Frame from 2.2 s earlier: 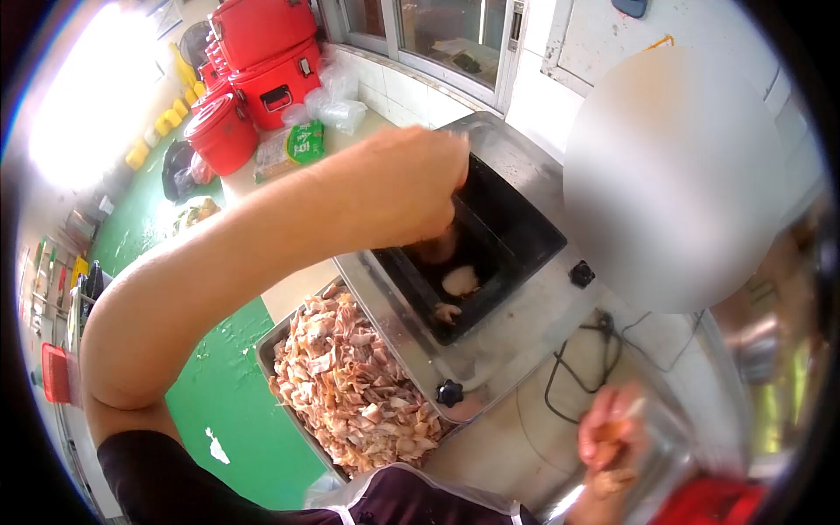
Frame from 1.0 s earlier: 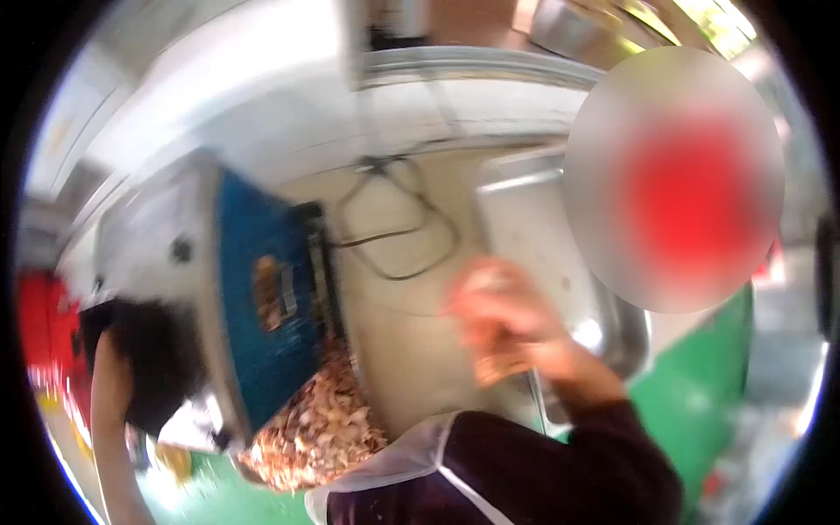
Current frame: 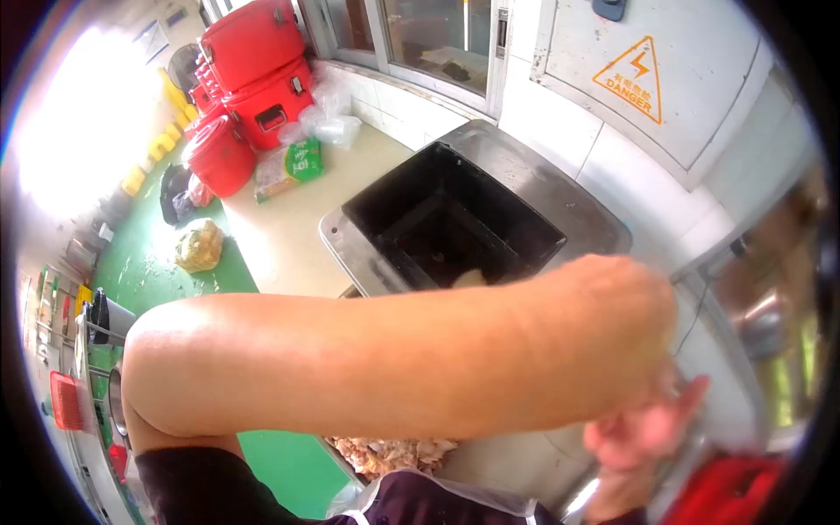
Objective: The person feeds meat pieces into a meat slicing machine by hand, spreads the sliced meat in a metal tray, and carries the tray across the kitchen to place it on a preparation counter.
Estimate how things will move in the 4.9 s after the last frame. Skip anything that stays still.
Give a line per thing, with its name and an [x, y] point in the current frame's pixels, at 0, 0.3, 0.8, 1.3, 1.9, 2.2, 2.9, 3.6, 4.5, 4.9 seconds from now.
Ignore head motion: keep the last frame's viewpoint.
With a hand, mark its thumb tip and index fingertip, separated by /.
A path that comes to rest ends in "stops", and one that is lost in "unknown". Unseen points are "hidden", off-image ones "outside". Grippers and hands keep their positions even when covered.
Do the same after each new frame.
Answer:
brown bony meat piece: [656, 400] [657, 394] [657, 400] [658, 401] [656, 406] [657, 409] [656, 408] [658, 410] [544, 474] [608, 517]
left hand: [646, 343]/[631, 320] [453, 263]/[441, 257] [469, 289]/[448, 276] [458, 289]/[449, 282] [456, 283]/[441, 277] [453, 288]/[438, 280] [480, 282]/[449, 278] [468, 280]/[445, 276] [509, 487]/[530, 468] [510, 520]/[554, 507]
right hand: [689, 348]/[639, 322] [682, 391]/[654, 360] [676, 400]/[659, 372] [676, 402]/[661, 374] [673, 405]/[660, 378] [675, 409]/[663, 382] [675, 412]/[663, 385] [677, 412]/[665, 384] [585, 452]/[541, 448] [634, 518]/[624, 504]

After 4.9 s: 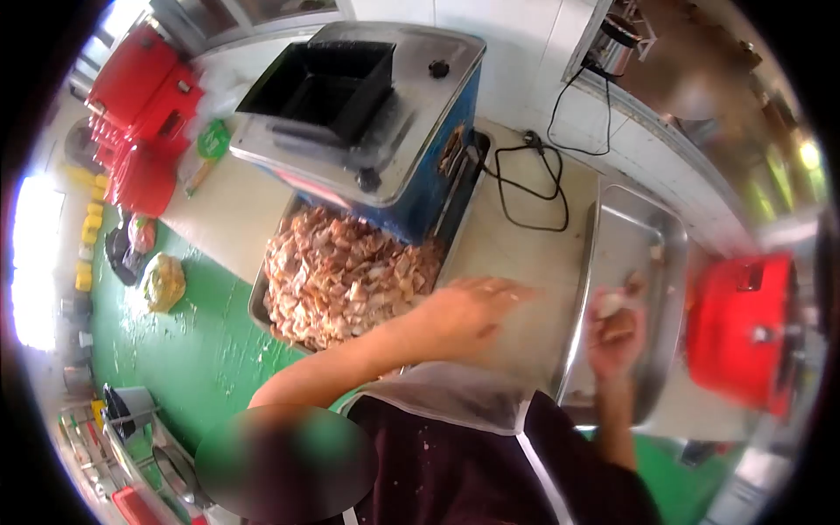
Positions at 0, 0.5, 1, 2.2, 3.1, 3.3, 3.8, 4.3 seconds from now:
blue and steel meat slicer: [367, 131] [367, 131] [378, 125] [377, 121] [350, 135] [322, 122] [229, 94] [234, 123]
brown bony meat piece: [614, 318] [638, 333] stops
left hand: [495, 326]/[529, 291] [327, 310]/[334, 294] [198, 211]/[205, 199] [304, 88]/[297, 94] [278, 79]/[277, 88] [260, 81]/[255, 91] [184, 79]/[181, 90] [183, 101]/[184, 106]
right hand: [641, 307]/[620, 291] [580, 297]/[586, 277] [452, 162]/[443, 156] [532, 185]/[527, 179] [478, 279]/[474, 274] [451, 266]/[445, 260] [268, 98]/[262, 100] [249, 100]/[245, 100]

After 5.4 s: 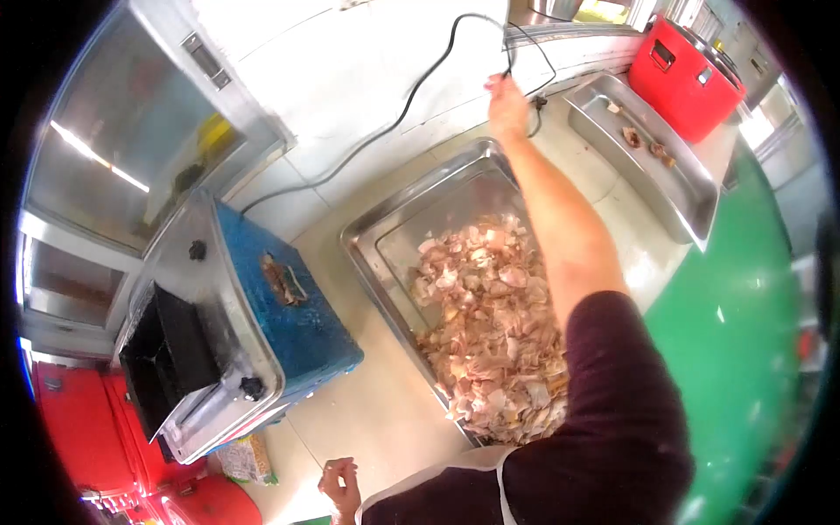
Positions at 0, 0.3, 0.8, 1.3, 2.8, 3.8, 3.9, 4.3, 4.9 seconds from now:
black power cord: [446, 55] [455, 123] [379, 211] stops
left hand: [346, 465]/[349, 463] [381, 456]/[384, 450] [466, 423]/[442, 392] [473, 373]/[495, 346] [482, 351]/[495, 319] [522, 361]/[538, 340] [525, 365]/[539, 342] [376, 404]/[380, 396] [311, 389]/[299, 385]
right hand: [496, 79]/[493, 85] [479, 145]/[478, 141] [672, 279]/[667, 278] [582, 340]/[610, 297] [598, 324]/[590, 313] [588, 377]/[589, 358] [590, 389]/[589, 374] [621, 410]/[620, 401] [590, 412]/[584, 403]

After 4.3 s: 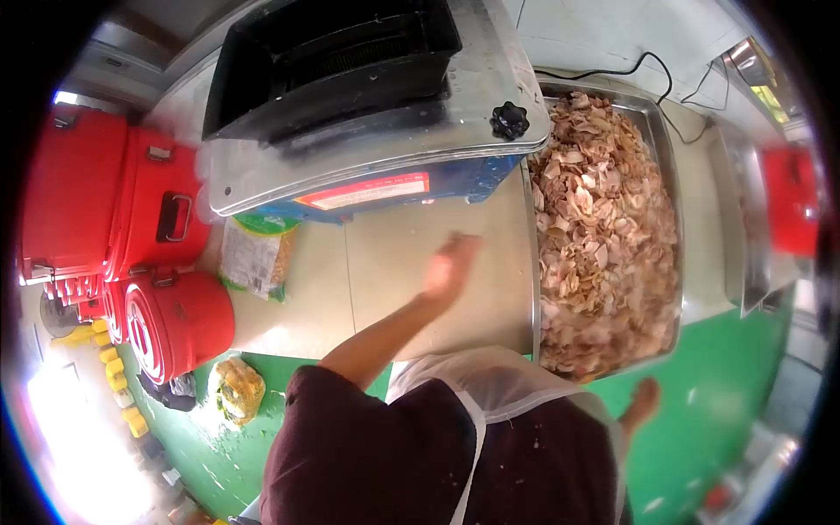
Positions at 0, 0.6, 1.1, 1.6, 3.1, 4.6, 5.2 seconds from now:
metal tray of sliced meat: [604, 230] [604, 230] [604, 230] [604, 230] [604, 230] [601, 246] [587, 220]
left hand: [472, 249]/[480, 243] [392, 208]/[379, 197] [435, 212]/[431, 193] [427, 207]/[436, 202] [487, 254]/[484, 244] [609, 300]/[616, 292] [595, 118]/[580, 113]
right hand: [646, 384]/[647, 375] [642, 362]/[642, 351] [647, 385]/[648, 374] [645, 382]/[645, 371] [639, 376]/[637, 367] [622, 349]/[622, 346] [624, 337]/[617, 331]

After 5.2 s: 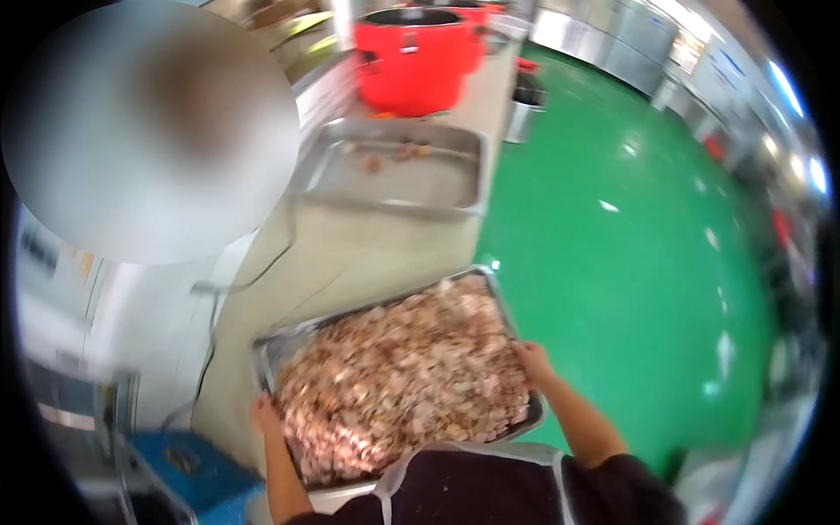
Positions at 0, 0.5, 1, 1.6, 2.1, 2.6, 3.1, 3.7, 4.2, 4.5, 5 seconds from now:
metal tray of sliced meat: [396, 381] hidden hidden [499, 319] [513, 291] [541, 288] [549, 285] [546, 285] [545, 284] [544, 282] [544, 290]

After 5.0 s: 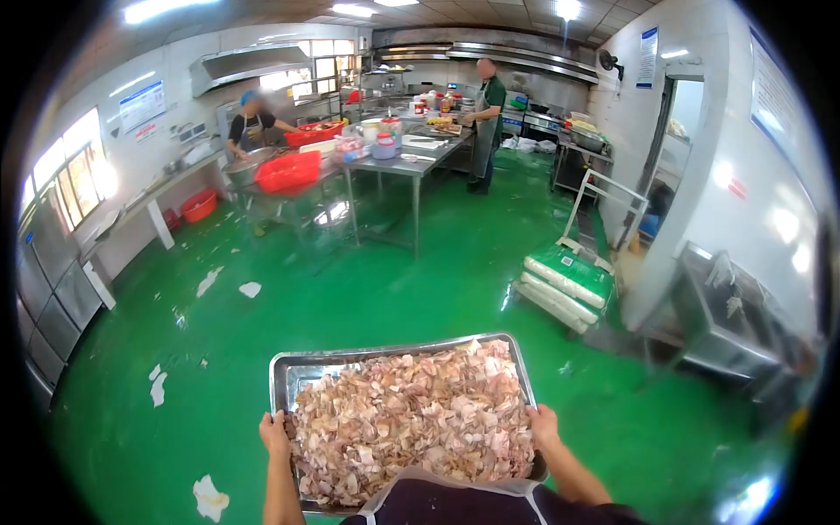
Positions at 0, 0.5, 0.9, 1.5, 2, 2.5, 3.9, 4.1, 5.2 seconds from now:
metal tray of sliced meat: [407, 424] [389, 423] [396, 433] [356, 484] [376, 479] [369, 483] [335, 476] [335, 483] [335, 491]
left hand: [281, 412]/[278, 421] [259, 411]/[258, 420] [270, 412]/[270, 421] [251, 437]/[251, 444] [309, 423]/[307, 418] [304, 415]/[303, 409] [290, 415]/[293, 414] [299, 415]/[299, 416] [283, 417]/[283, 416]
right hand: [529, 407]/[530, 411] [513, 406]/[516, 409] [527, 429]/[531, 434] [490, 503]/[492, 507] outside outside outside outside outside

